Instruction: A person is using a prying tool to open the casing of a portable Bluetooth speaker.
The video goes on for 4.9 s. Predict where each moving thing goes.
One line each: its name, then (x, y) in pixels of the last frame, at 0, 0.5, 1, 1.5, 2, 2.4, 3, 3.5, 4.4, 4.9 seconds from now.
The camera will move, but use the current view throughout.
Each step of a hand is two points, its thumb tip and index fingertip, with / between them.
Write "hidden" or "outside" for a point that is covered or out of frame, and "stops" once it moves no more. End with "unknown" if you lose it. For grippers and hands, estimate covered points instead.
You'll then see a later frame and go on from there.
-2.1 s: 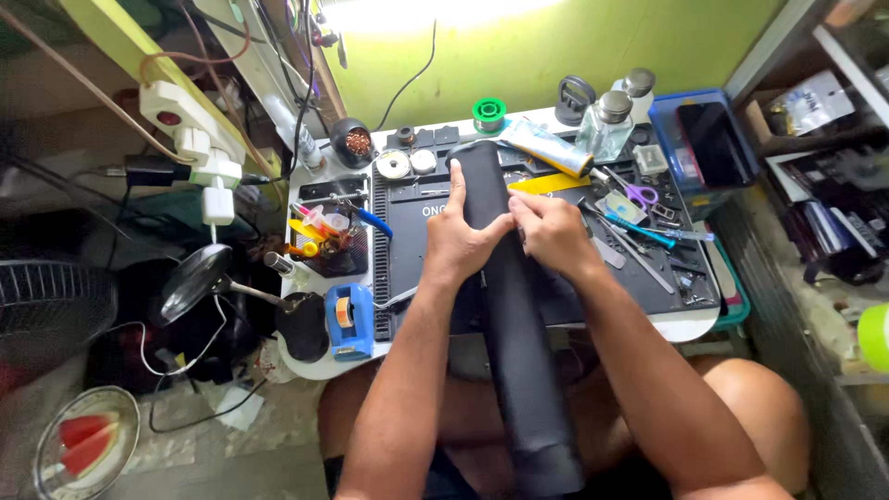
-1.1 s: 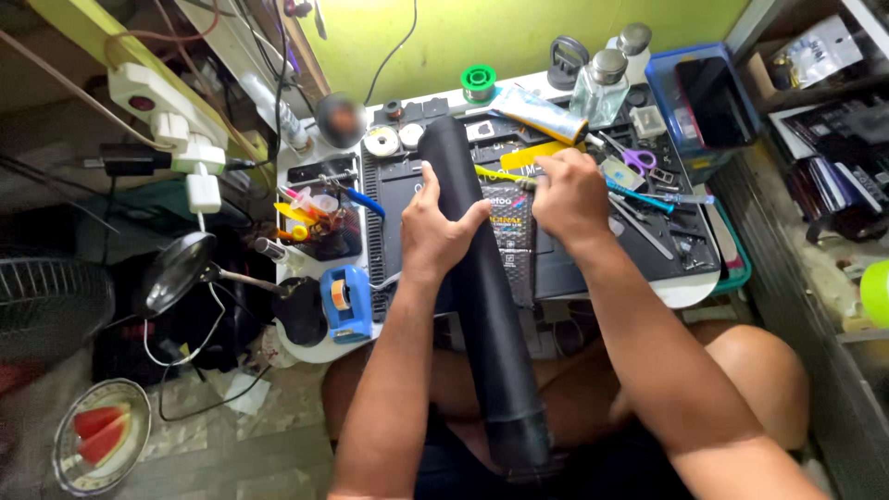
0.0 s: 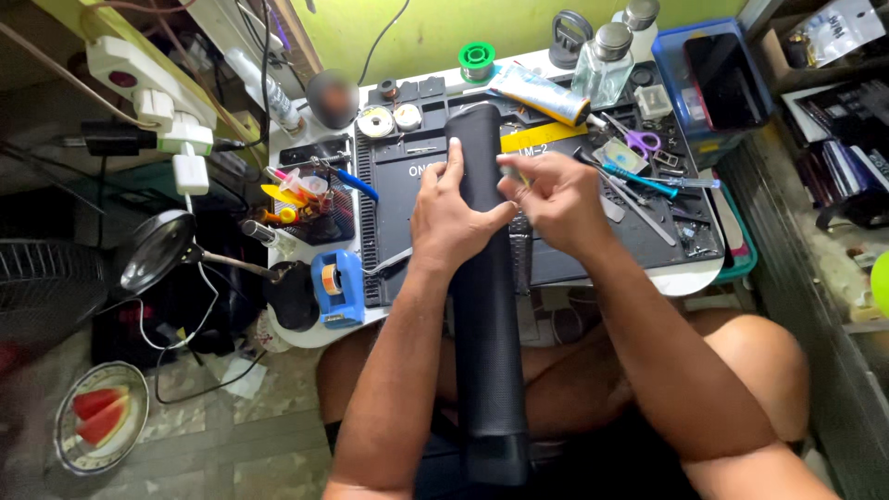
long black Bluetooth speaker: (486, 292) (480, 294) (488, 299) (486, 300) (478, 316) stops
yellow toothbrush: (520, 178) (535, 175) (511, 187) (525, 203) (506, 189) (512, 204) (528, 172) (522, 172) (525, 173) (502, 243)
left hand: (515, 208)/(456, 140) (511, 211)/(468, 170) (473, 195)/(445, 125) (478, 205)/(450, 119) (447, 216)/(428, 135) (454, 214)/(447, 137) (450, 212)/(444, 141) (452, 214)/(444, 141) (450, 213)/(445, 143) (459, 192)/(447, 143)
right hand: (505, 179)/(504, 157) (496, 178)/(521, 201) (491, 192)/(504, 219) (515, 217)/(523, 218) (506, 196)/(494, 180) (494, 214)/(489, 193) (516, 180)/(515, 168) (519, 175)/(511, 169) (514, 171)/(516, 164) (503, 249)/(506, 246)

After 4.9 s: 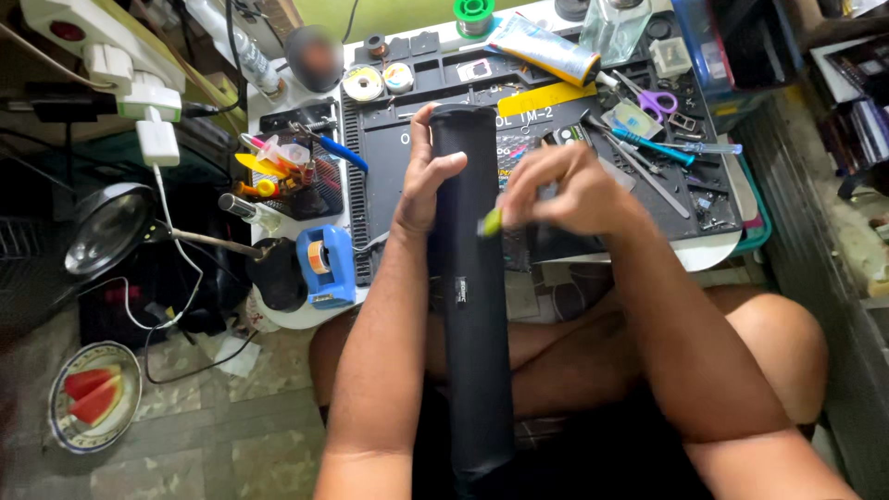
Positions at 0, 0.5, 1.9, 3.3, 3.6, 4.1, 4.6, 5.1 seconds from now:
long black Bluetooth speaker: (475, 292) (470, 291) (493, 294) (488, 288) (492, 288) (494, 290) (467, 286) (470, 284)
yellow toothbrush: (500, 215) (519, 161) (514, 162) (529, 144) (520, 161) (513, 146) (505, 145) (505, 226)
left hand: (454, 159)/(439, 105) (446, 160)/(436, 101) (472, 148)/(451, 97) (441, 125)/(452, 98) (452, 126)/(454, 98) (462, 135)/(456, 107) (468, 162)/(449, 85) (450, 156)/(438, 99)
right hand: (501, 221)/(504, 218) (514, 172)/(515, 166) (474, 230)/(517, 167) (529, 148)/(519, 151) (529, 157)/(516, 167) (465, 215)/(503, 177) (461, 185)/(497, 190) (504, 226)/(495, 220)

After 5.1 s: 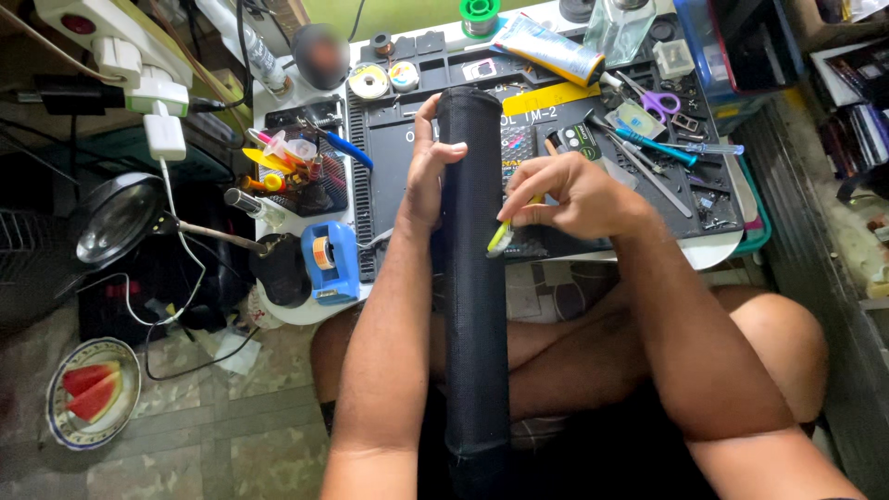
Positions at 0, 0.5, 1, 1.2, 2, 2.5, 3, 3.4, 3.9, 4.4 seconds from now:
long black Bluetooth speaker: (475, 281) (477, 278) (481, 279) (486, 284) (488, 285) (500, 282) stops
yellow toothbrush: (511, 222) (524, 205) (550, 135) (501, 204) (489, 211) (519, 155) (505, 166) (543, 106) (497, 175) (528, 150)
left hand: (457, 152)/(446, 96) (460, 150)/(447, 95) (464, 139)/(445, 94) (474, 140)/(446, 100) (447, 155)/(444, 100) (467, 146)/(446, 96) (447, 132)/(442, 96) (444, 133)/(444, 100) (439, 132)/(449, 101) (456, 147)/(448, 103)
right hand: (511, 223)/(502, 216) (515, 229)/(513, 217) (540, 132)/(542, 131) (490, 204)/(492, 203) (485, 209)/(490, 203) (518, 149)/(525, 146) (514, 151)/(508, 160) (541, 105)/(551, 105) (493, 174)/(501, 179) (494, 189)/(508, 134)

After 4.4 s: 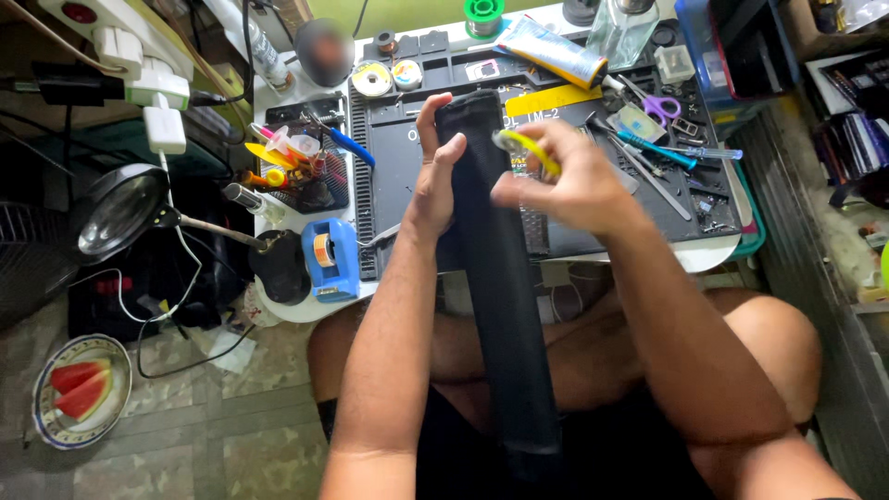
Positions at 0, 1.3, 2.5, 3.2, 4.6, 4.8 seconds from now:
long black Bluetooth speaker: (500, 281) (524, 278) (523, 272) (499, 270) (485, 275) (486, 278)
yellow toothbrush: (531, 150) (518, 220) (535, 152) (519, 170) (520, 171) (564, 126)
left hand: (459, 146)/(451, 103) (473, 132)/(449, 78) (464, 133)/(458, 83) (455, 145)/(429, 84) (451, 141)/(457, 92) (450, 138)/(458, 91)
right hand: (497, 189)/(511, 135) (521, 222)/(512, 209) (485, 202)/(532, 198) (481, 211)/(486, 208) (507, 175)/(515, 168) (549, 117)/(562, 122)

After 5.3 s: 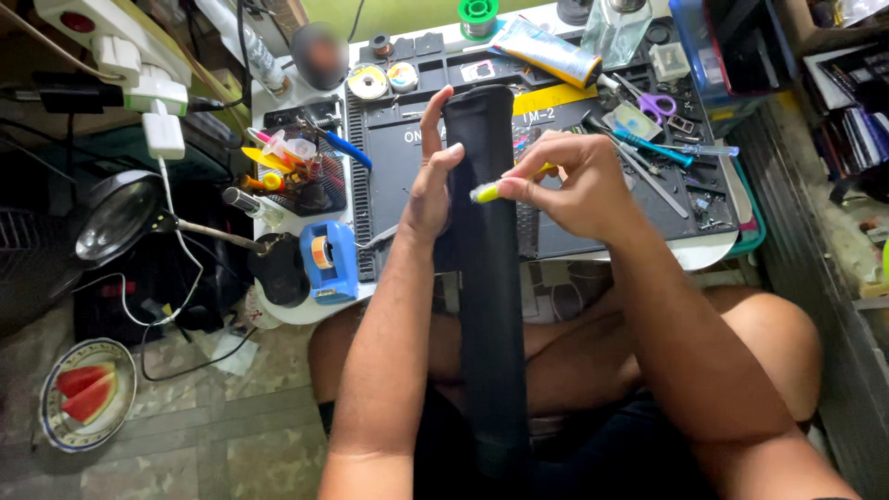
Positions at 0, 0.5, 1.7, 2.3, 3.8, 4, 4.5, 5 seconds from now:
long black Bluetooth speaker: (489, 281) (502, 275) (492, 277) (493, 279) (493, 251) (486, 273) (490, 272) (494, 273)
yellow toothbrush: (508, 183) (558, 126) (558, 130) (549, 119) (550, 153) (525, 171) (564, 118) (570, 110)
left hand: (456, 155)/(450, 94) (472, 151)/(454, 95) (495, 167)/(461, 91) (493, 169)/(454, 93) (432, 173)/(494, 129) (429, 166)/(497, 167) (448, 163)/(468, 182) (457, 174)/(476, 187)
right hand: (496, 187)/(507, 182) (543, 114)/(554, 112) (499, 202)/(542, 151) (535, 126)/(545, 115) (508, 227)/(497, 191) (497, 244)/(481, 214) (562, 147)/(528, 106) (525, 119)/(506, 108)

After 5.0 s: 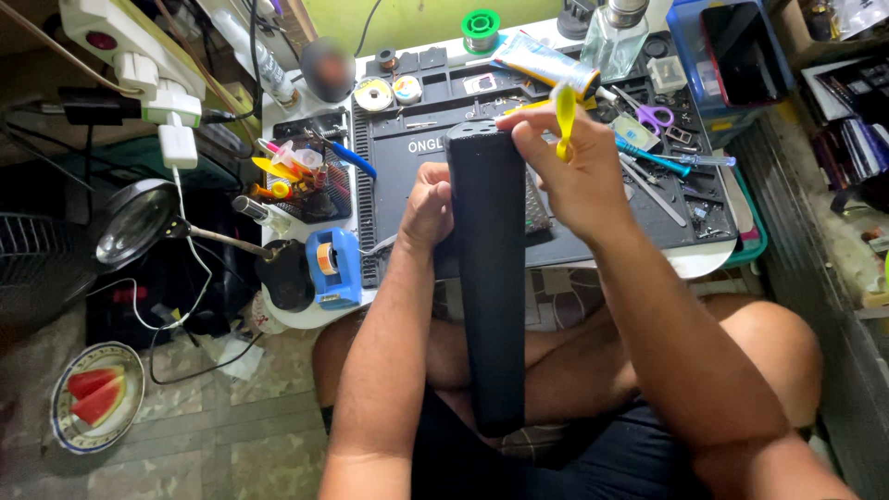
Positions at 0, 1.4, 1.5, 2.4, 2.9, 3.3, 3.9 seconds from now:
long black Bluetooth speaker: (492, 278) (498, 281) (498, 281) (484, 284) (489, 283) (487, 281) (473, 281)
yellow toothbrush: (564, 121) (592, 126) (592, 126) (556, 162) (603, 157) (607, 146) (626, 122)
left hand: (456, 182)/(475, 195) (511, 190)/(503, 155) (511, 188)/(502, 156) (496, 176)/(485, 168) (504, 184)/(486, 176) (499, 189)/(486, 184) (462, 167)/(511, 155)
right hand: (521, 130)/(503, 119) (519, 160)/(519, 116) (519, 159)/(519, 117) (526, 169)/(532, 165) (530, 179)/(540, 163) (521, 168)/(540, 144) (552, 121)/(549, 119)

